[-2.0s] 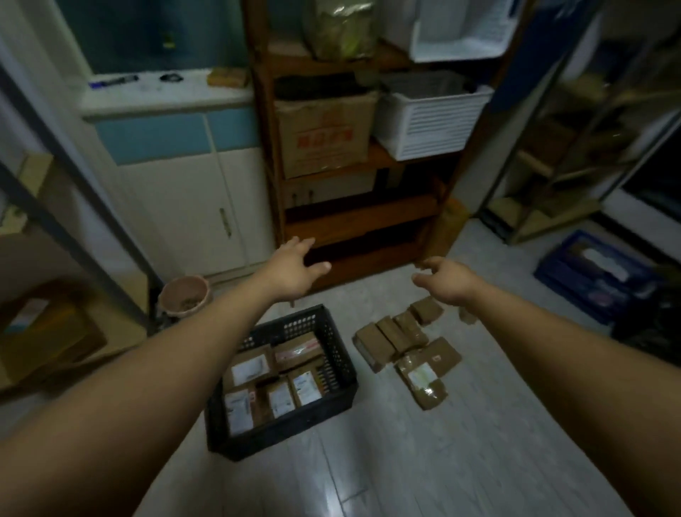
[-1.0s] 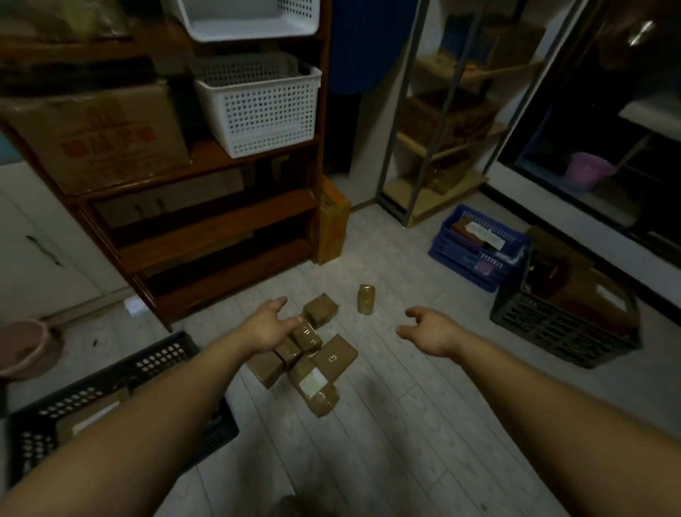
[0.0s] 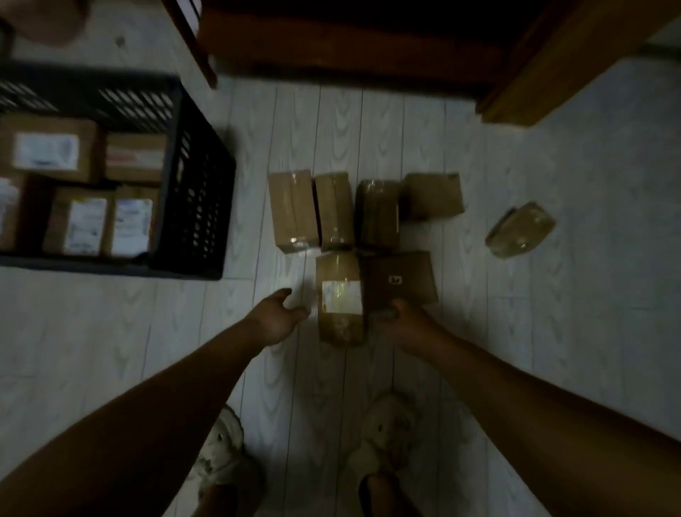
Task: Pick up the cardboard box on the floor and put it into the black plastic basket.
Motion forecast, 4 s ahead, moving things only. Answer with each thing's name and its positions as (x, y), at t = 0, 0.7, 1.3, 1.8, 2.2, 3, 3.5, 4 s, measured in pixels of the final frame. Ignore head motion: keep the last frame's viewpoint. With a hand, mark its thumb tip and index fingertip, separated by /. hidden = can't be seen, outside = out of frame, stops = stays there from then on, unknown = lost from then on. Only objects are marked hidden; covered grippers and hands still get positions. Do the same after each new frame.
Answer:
long taped cardboard box with white-green label: (340, 297) (344, 300) hidden hidden hidden hidden outside (63, 230)
left hand: (310, 306)/(290, 288) (337, 318)/(330, 305) unknown
right hand: (370, 317)/(383, 303) (358, 310)/(362, 299) unknown

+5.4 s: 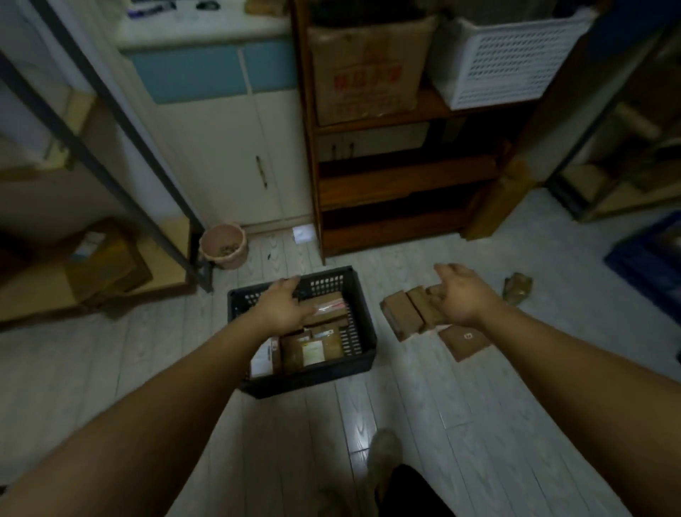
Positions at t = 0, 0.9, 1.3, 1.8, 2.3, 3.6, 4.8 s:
small square tape-wrapped box with white label: (517, 288) (517, 288) (517, 288) (517, 288) (517, 288) (527, 275) outside
left hand: (326, 301)/(306, 279) outside/(668, 240) (655, 225)/(615, 206) (611, 210)/(577, 195) (597, 239)/(562, 237) (528, 278)/(525, 281) outside/(679, 106)
right hand: (426, 293)/(438, 261) outside outside outside (652, 234)/(635, 228) (535, 263)/(536, 265) outside

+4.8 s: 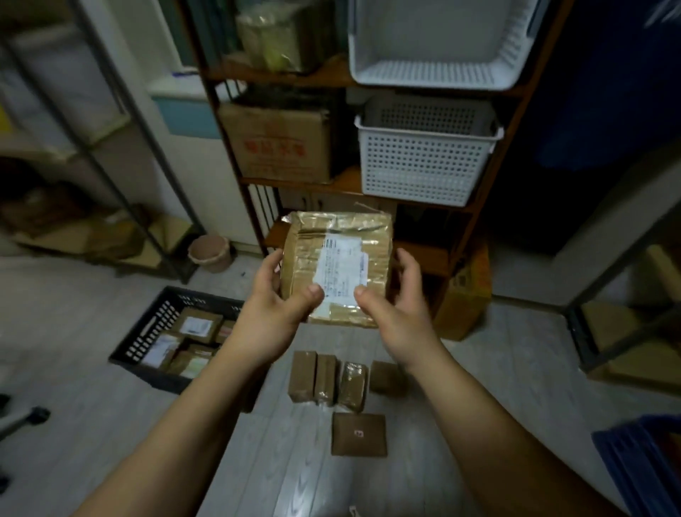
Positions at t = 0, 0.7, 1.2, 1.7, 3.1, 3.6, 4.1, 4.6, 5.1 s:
small square tape-wrapped box with white label: (337, 268) (44, 251) (56, 192) (115, 187) (248, 330) (241, 328) stops
left hand: (323, 283)/(286, 240) outside (9, 193)/(4, 172) (79, 185)/(82, 163) (233, 339)/(240, 330) (216, 323)/(225, 314) (126, 276)/(141, 264) (68, 262)/(101, 233) (143, 376)/(190, 329)
right hand: (354, 286)/(386, 241) (43, 248)/(40, 219) (45, 204)/(86, 165) (97, 188)/(132, 165) (235, 334)/(249, 325) (226, 331)/(245, 321) (174, 282)/(197, 280) (129, 307)/(174, 296) (204, 492)/(273, 473)

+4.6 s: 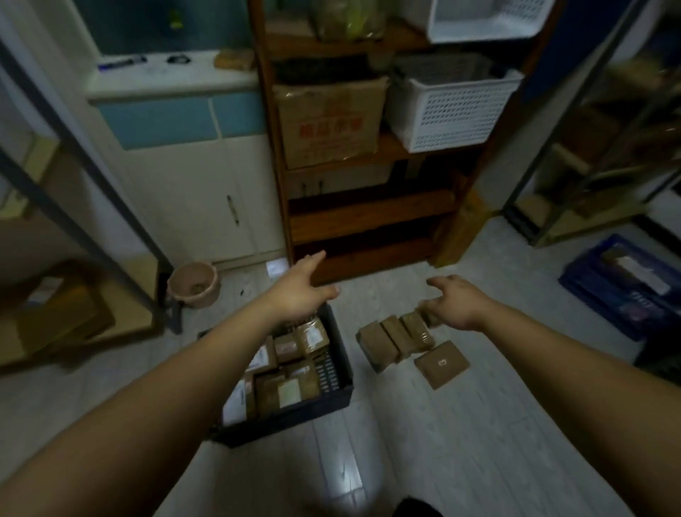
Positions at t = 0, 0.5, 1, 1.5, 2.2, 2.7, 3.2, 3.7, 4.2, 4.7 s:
flat cardboard box with small red-edged sticker: (442, 364) (442, 364) (442, 364) (442, 364) (442, 364) (443, 362) (467, 327) (511, 240) (477, 212) (304, 278)
left hand: (340, 283)/(325, 246) (583, 303)/(549, 265) (550, 272)/(522, 250) (528, 258)/(497, 245) (467, 332)/(449, 328) (446, 363)/(438, 365) (465, 343)/(442, 325) (497, 264)/(472, 240) (460, 260)/(428, 227) (255, 341)/(205, 301)
right hand: (417, 297)/(429, 274) (671, 345)/(668, 318) (635, 292)/(630, 278) (574, 257)/(566, 247) (492, 327)/(488, 320) (457, 362)/(455, 352) (489, 326)/(485, 309) (550, 253)/(544, 218) (524, 224)/(516, 176) (365, 287)/(361, 231)

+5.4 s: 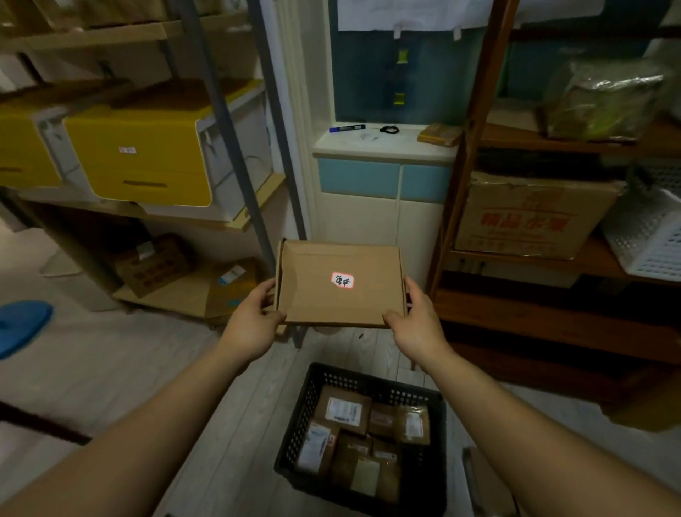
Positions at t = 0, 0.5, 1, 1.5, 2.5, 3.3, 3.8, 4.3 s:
flat cardboard box with small red-edged sticker: (340, 282) (323, 300) (347, 381) (346, 405) stops
left hand: (287, 305)/(275, 271) (277, 303)/(286, 288) (319, 386)/(322, 379) (329, 413)/(326, 410) (401, 381)/(394, 343) outside outside/(642, 412) (585, 448)/(551, 424)
right hand: (384, 310)/(403, 272) (350, 336)/(373, 304) (367, 398)/(376, 383) (362, 425)/(368, 408) (468, 401)/(493, 387) outside outside (639, 458)/(635, 457)

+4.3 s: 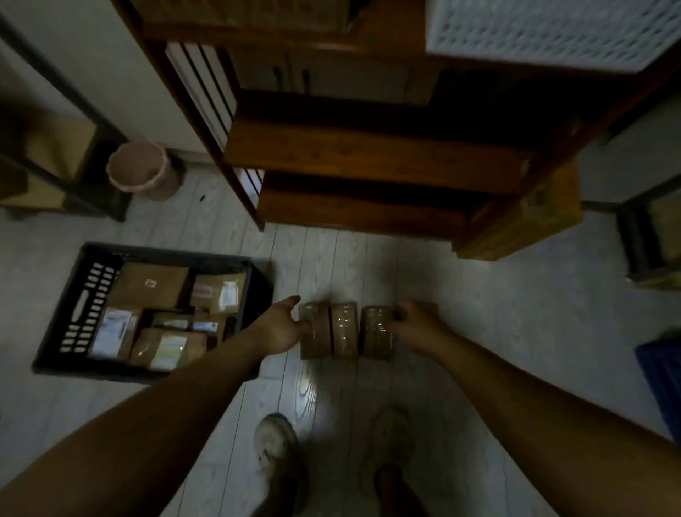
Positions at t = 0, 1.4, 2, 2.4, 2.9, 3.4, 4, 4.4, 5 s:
cardboard box with cartoon rabbit print: (344, 329) (337, 277) (25, 161) hidden hidden outside outside (29, 262) (116, 279)
left hand: (314, 320)/(297, 293) (312, 291)/(321, 270) outside/(58, 240) unknown
right hand: (379, 321)/(386, 316) (320, 313)/(370, 266) (117, 367)/(107, 94) unknown

